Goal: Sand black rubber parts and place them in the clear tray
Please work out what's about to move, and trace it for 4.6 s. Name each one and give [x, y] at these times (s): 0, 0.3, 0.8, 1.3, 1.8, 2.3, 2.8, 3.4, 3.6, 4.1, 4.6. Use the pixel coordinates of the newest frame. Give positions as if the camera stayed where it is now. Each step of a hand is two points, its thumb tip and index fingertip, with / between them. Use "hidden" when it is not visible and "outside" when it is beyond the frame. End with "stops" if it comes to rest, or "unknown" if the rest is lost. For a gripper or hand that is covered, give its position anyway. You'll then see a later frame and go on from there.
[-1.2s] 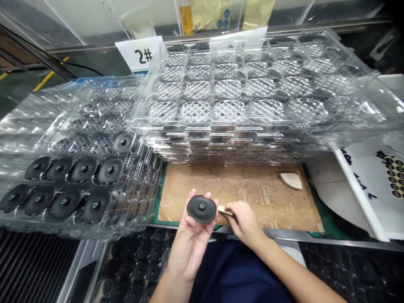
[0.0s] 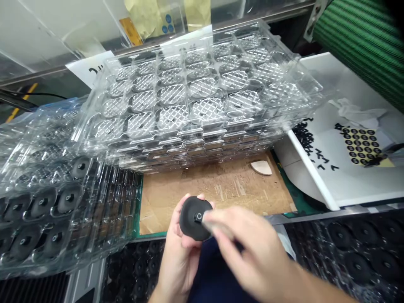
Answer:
black rubber disc: [196, 218] [202, 212] [212, 198] [209, 202] [205, 210] [203, 208] [199, 224] [196, 242] [193, 243] [193, 245] [193, 224]
cream wedge-shaped sanding sponge: [216, 226] [211, 234] [246, 194] [211, 219] [234, 190] [234, 190] [226, 230] [222, 231] [205, 206] [217, 232] [217, 231]
left hand: [192, 233]/[188, 198] [198, 219]/[193, 193] [204, 202]/[208, 187] [211, 212]/[211, 192] [189, 215]/[202, 192] [186, 208]/[202, 193] [187, 220]/[199, 198] [181, 238]/[203, 209] [170, 247]/[206, 225] [174, 244]/[200, 215] [191, 242]/[185, 201]
right hand: [218, 221]/[205, 216] [220, 215]/[208, 210] [242, 196]/[234, 188] [220, 215]/[202, 212] [237, 188]/[231, 182] [233, 196]/[224, 189] [230, 228]/[212, 222] [224, 229]/[205, 226] [217, 233]/[199, 228] [219, 235]/[201, 232] [224, 234]/[207, 226]

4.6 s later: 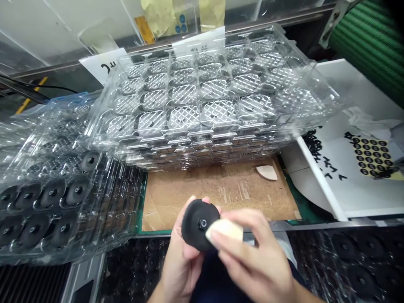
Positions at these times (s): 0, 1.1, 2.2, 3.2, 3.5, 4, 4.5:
black rubber disc: [201, 225] [211, 249] [216, 250] [219, 222] [237, 219] [223, 195] [220, 210]
cream wedge-shaped sanding sponge: [225, 233] [214, 221] [232, 221] [264, 200] [252, 202] [259, 218] [232, 223]
left hand: [199, 242]/[193, 202] [202, 248]/[228, 236] [219, 247]/[239, 237] [215, 244]/[211, 195] [227, 241]/[221, 188] [213, 194]/[214, 181] [224, 214]/[220, 194]
right hand: [232, 237]/[215, 228] [223, 235]/[206, 233] [236, 225]/[210, 238] [264, 203]/[257, 192] [248, 205]/[248, 196] [262, 203]/[247, 207] [222, 212]/[209, 216]

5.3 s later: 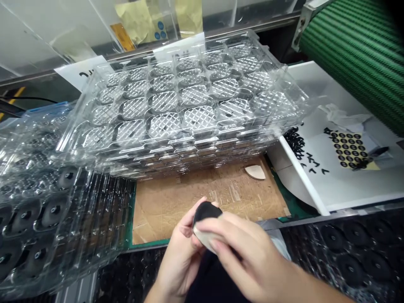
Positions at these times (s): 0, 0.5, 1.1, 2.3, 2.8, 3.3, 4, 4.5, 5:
black rubber disc: [208, 218] [213, 221] [204, 227] [197, 218] [204, 229] [218, 264] [201, 216] [193, 221] [197, 216]
cream wedge-shaped sanding sponge: [208, 237] [252, 199] [211, 216] [189, 239] [218, 225] [225, 217] [228, 212] [206, 240] [184, 240]
left hand: [209, 229]/[207, 200] [203, 229]/[207, 199] [197, 226]/[201, 202] [199, 226]/[198, 205] [206, 236]/[201, 204] [215, 243]/[231, 241] [186, 217]/[202, 201] [197, 225]/[192, 203] [192, 251]/[196, 210]
right hand: [215, 229]/[198, 220] [246, 201]/[239, 187] [222, 223]/[201, 219] [199, 230]/[185, 230] [216, 224]/[205, 226] [202, 240]/[195, 250] [231, 214]/[225, 203] [194, 232]/[179, 235] [197, 238]/[179, 229]

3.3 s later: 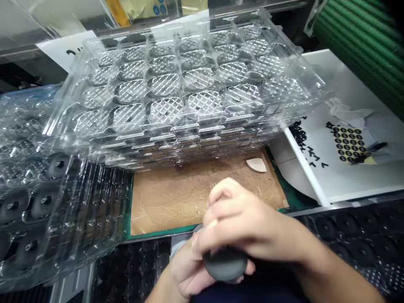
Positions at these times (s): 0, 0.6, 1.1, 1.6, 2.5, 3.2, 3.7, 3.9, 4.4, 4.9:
black rubber disc: [224, 257] [205, 209] [198, 214] [204, 208] [211, 226] [216, 234] [203, 215] [199, 209] [202, 201] [189, 206]
cream wedge-shaped sanding sponge: [228, 210] [229, 206] [214, 233] [194, 233] [215, 186] [197, 210] [174, 240] [221, 185] [195, 212] [222, 230]
left hand: [222, 236]/[237, 234] [190, 209]/[205, 194] [203, 218]/[196, 195] [200, 244]/[202, 202] [195, 236]/[212, 200] [213, 232]/[220, 203] unknown
right hand: [211, 232]/[203, 243] [232, 207]/[226, 197] [201, 224]/[185, 228] [208, 230]/[188, 221] [223, 191]/[209, 188] [217, 224]/[194, 222] [209, 223]/[185, 217] [222, 186]/[214, 181] [212, 208]/[197, 200] [228, 230]/[213, 223]

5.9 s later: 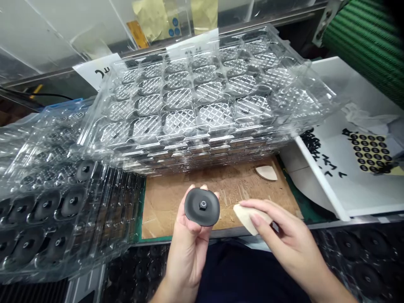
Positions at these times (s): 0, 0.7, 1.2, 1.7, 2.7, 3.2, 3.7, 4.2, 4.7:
black rubber disc: [202, 206] [218, 227] [206, 234] [208, 228] [213, 216] [216, 227] [219, 245] [202, 227] [210, 226]
cream wedge-shaped sanding sponge: [250, 218] [227, 243] [247, 210] [202, 248] [199, 227] [234, 227] [228, 208] [225, 199] [226, 195]
left hand: [194, 217]/[193, 189] [215, 237]/[212, 201] [184, 243]/[207, 205] unknown
right hand: [249, 218]/[238, 209] [240, 244]/[217, 243] [244, 205]/[237, 199] [241, 264]/[211, 258] [226, 237]/[208, 230] [237, 226]/[219, 226] [218, 220]/[200, 226] [232, 198]/[223, 192] [237, 215]/[228, 209]

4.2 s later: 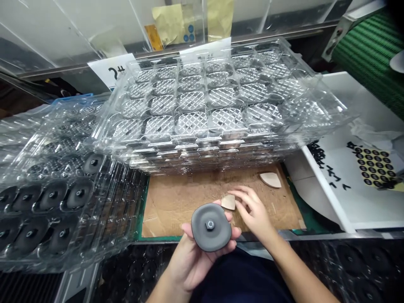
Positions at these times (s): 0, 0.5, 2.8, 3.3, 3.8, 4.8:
black rubber disc: [211, 227] [218, 227] outside outside hidden hidden
black rubber disc: [399, 61] [399, 61] outside hidden hidden hidden
left hand: [189, 220]/[215, 202] [225, 246]/[197, 205] outside unknown
right hand: [236, 201]/[227, 195] [243, 218]/[233, 212] outside outside outside outside

